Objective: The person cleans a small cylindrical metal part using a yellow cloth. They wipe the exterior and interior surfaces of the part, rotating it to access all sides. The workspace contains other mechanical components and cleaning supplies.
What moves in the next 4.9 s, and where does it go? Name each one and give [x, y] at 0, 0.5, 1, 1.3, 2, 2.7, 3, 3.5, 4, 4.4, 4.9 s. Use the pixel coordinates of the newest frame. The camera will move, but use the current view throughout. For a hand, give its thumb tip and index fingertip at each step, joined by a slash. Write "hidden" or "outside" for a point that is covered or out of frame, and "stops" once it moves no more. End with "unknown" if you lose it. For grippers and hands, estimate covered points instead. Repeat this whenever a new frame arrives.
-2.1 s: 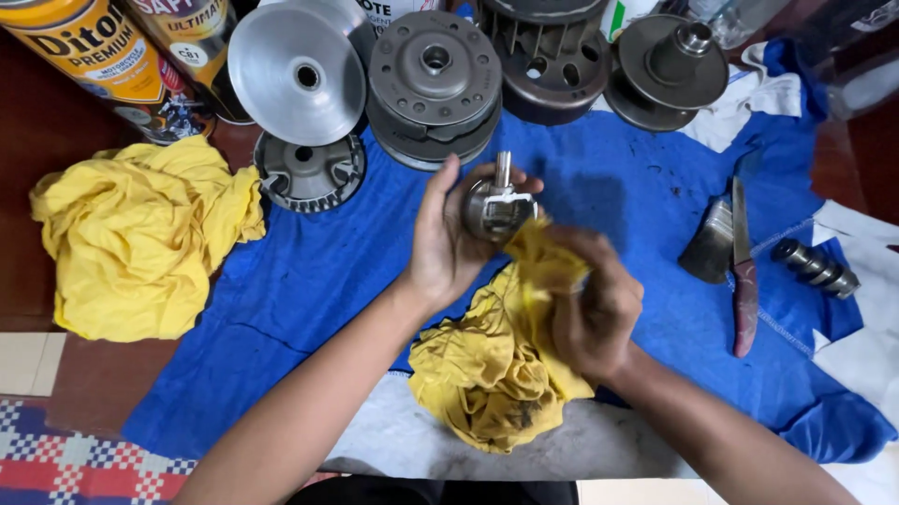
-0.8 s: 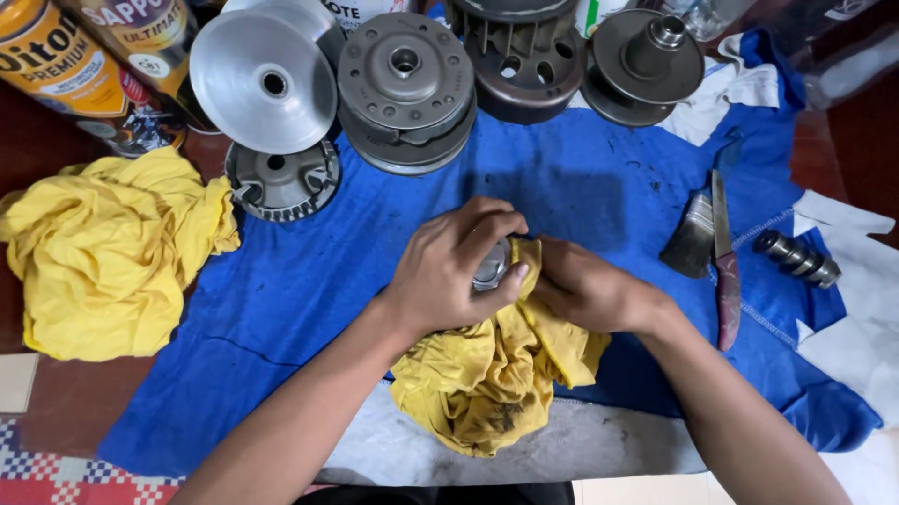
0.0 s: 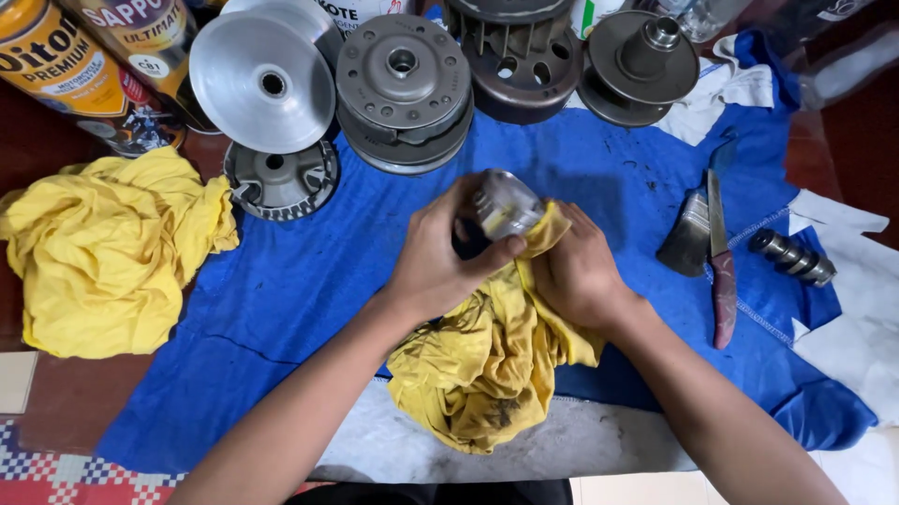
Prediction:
small metal piston with pin: [503, 206] [510, 210] [522, 185] [501, 190] [506, 181] [516, 176] [520, 175] [502, 189] [500, 193] [500, 197] [508, 202]
grease-stained yellow cloth: [485, 351] [491, 345] [485, 341] [491, 339] [491, 337] [491, 335] [492, 335] stops
left hand: [531, 239]/[506, 183] [522, 265]/[520, 175] [508, 213]/[500, 169] [517, 224]/[508, 158] [500, 213]/[494, 152] [509, 206]/[493, 162] [501, 206]/[495, 160] [503, 209]/[487, 163] [521, 216]/[494, 165] [508, 203]/[501, 171] [530, 226]/[509, 174]
right hand: [531, 244]/[534, 233] [554, 237]/[529, 252] [537, 227]/[538, 222] [549, 247]/[537, 238] [551, 230]/[544, 217] [553, 217]/[532, 222] [565, 219]/[548, 217] [543, 230]/[532, 228] [547, 226]/[534, 231] [549, 212]/[532, 177] [539, 216]/[525, 186]

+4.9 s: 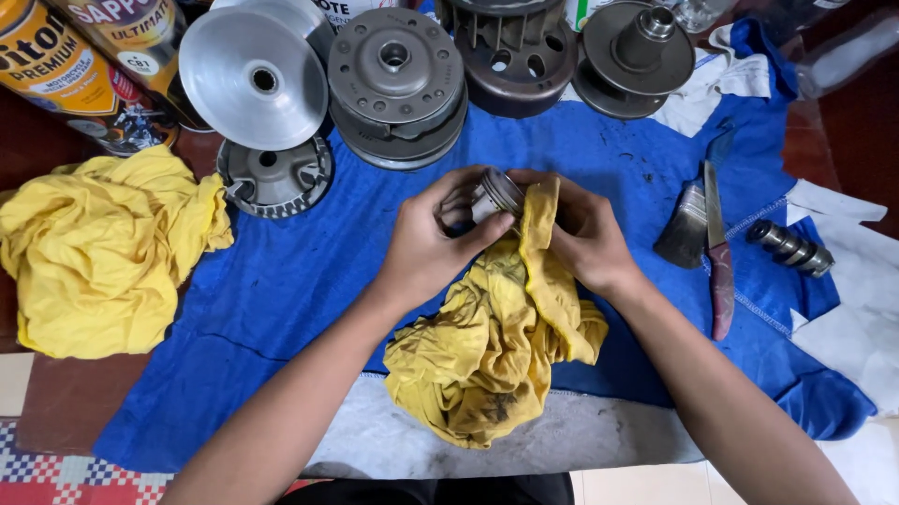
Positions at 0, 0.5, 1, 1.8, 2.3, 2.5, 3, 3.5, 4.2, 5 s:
left hand: [519, 222]/[497, 170] [515, 236]/[497, 164] [513, 229]/[494, 167] [516, 216]/[491, 165] [524, 225]/[493, 169] [524, 226]/[497, 169] [523, 231]/[488, 172] [520, 230]/[483, 167] stops
right hand: [528, 212]/[514, 181] [534, 229]/[515, 182] [540, 232]/[516, 182] [533, 229]/[518, 192] [533, 234]/[519, 189] [536, 237]/[519, 190] [534, 238]/[522, 199] [536, 237]/[523, 199] [531, 234]/[529, 204] [530, 230]/[524, 204]

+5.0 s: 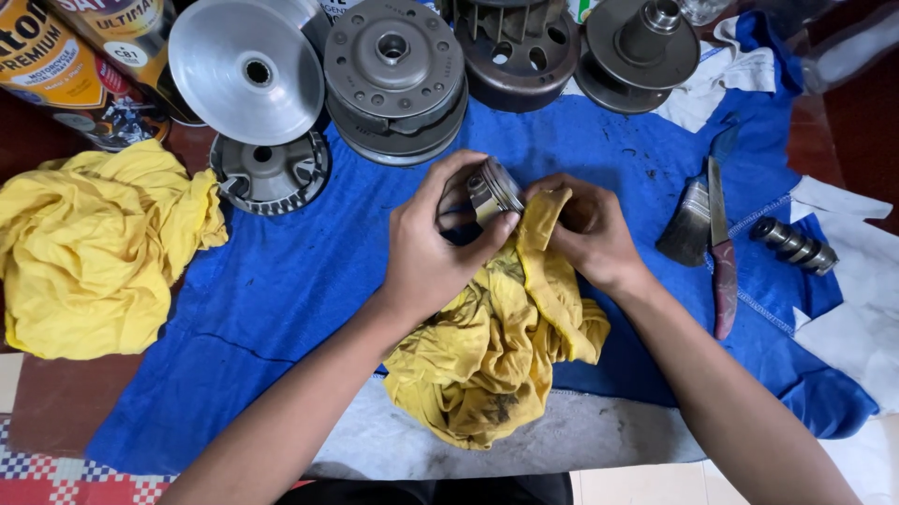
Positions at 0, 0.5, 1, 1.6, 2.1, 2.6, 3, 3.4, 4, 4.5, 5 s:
small metal piston with pin: [493, 192] [495, 200] [498, 204] [508, 214] [510, 211] [510, 213] [506, 203] [481, 176] [480, 174] [494, 185] hidden
grease-stained yellow cloth: [490, 335] [491, 337] [492, 339] [491, 341] [490, 341] [488, 340] [490, 337] [487, 329] [478, 327] [481, 324] [480, 351]
left hand: [512, 218]/[488, 158] [523, 227]/[486, 157] [529, 226]/[503, 168] [533, 249]/[507, 180] [525, 245]/[509, 176] [521, 243]/[509, 178] [525, 229]/[508, 151] [488, 176]/[472, 147] [494, 180]/[471, 136] [510, 207]/[483, 160] [452, 171]/[476, 158]
right hand: [532, 226]/[525, 201] [523, 235]/[511, 172] [520, 244]/[514, 173] [514, 265]/[514, 177] [511, 263]/[513, 175] [516, 265]/[515, 180] [510, 252]/[518, 164] [543, 198]/[574, 163] [522, 198]/[538, 154] [526, 220]/[505, 208] [471, 306]/[471, 252]

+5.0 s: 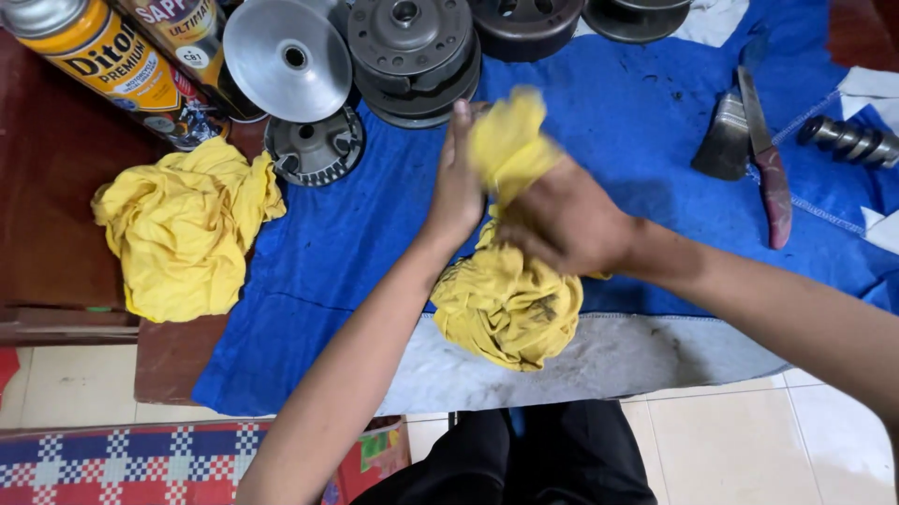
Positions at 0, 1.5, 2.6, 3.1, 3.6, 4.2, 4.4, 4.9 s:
small metal piston with pin: hidden [511, 138] [490, 151] [474, 137] [484, 151] [446, 131] stops
grease-stained yellow cloth: [507, 274] [542, 238] [518, 247] stops
left hand: [462, 107]/[488, 98] [492, 113]/[510, 101] [483, 115]/[500, 110] [444, 88]/[500, 84] [466, 102]/[503, 102] [412, 82]/[462, 100] stops
right hand: [495, 233]/[489, 182] [591, 116]/[596, 102] [522, 194]/[514, 142] [530, 173]/[539, 112] [525, 159]/[534, 114] [562, 122]/[569, 114] [537, 147]/[563, 140] [543, 139]/[546, 124]

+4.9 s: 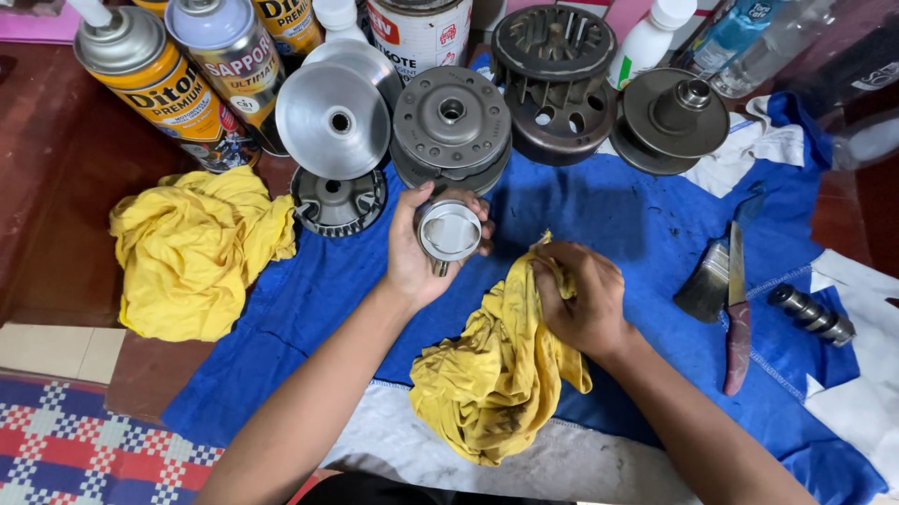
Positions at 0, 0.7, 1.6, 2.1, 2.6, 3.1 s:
small metal piston with pin: [449, 231] [493, 240] [507, 234] [506, 230] [524, 229] [517, 231]
grease-stained yellow cloth: [494, 362] [494, 359] [496, 364] [490, 364] [511, 378] [518, 380]
left hand: [424, 182]/[471, 204] [480, 202]/[511, 220] [489, 217]/[504, 204] [506, 225]/[509, 208] [521, 217]/[533, 203] [540, 235]/[521, 208]
right hand: [536, 259]/[541, 249] [540, 262]/[533, 239] [535, 256]/[530, 225] [525, 257]/[518, 231] [545, 258]/[542, 235] [547, 254]/[542, 226]

